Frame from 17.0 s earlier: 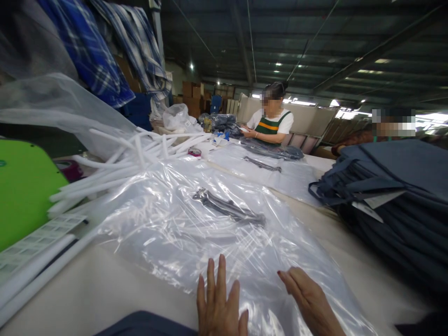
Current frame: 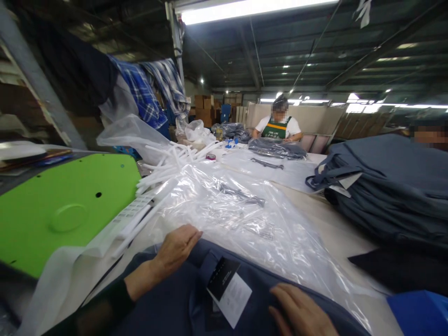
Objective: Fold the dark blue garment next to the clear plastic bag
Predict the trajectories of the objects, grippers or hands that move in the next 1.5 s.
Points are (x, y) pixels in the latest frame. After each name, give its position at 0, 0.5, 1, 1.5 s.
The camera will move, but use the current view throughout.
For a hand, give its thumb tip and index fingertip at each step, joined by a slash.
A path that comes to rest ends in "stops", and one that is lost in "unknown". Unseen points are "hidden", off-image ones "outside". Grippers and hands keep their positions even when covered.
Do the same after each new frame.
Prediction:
dark blue garment with hang tag: (203, 299) (185, 308) (188, 313) (202, 311)
left hand: (200, 230)/(194, 243) (207, 288)/(202, 279) (204, 285)/(200, 271) (188, 300)/(196, 277)
right hand: (279, 305)/(271, 290) (241, 249)/(230, 259) (221, 297)/(222, 287) (226, 291)/(224, 295)

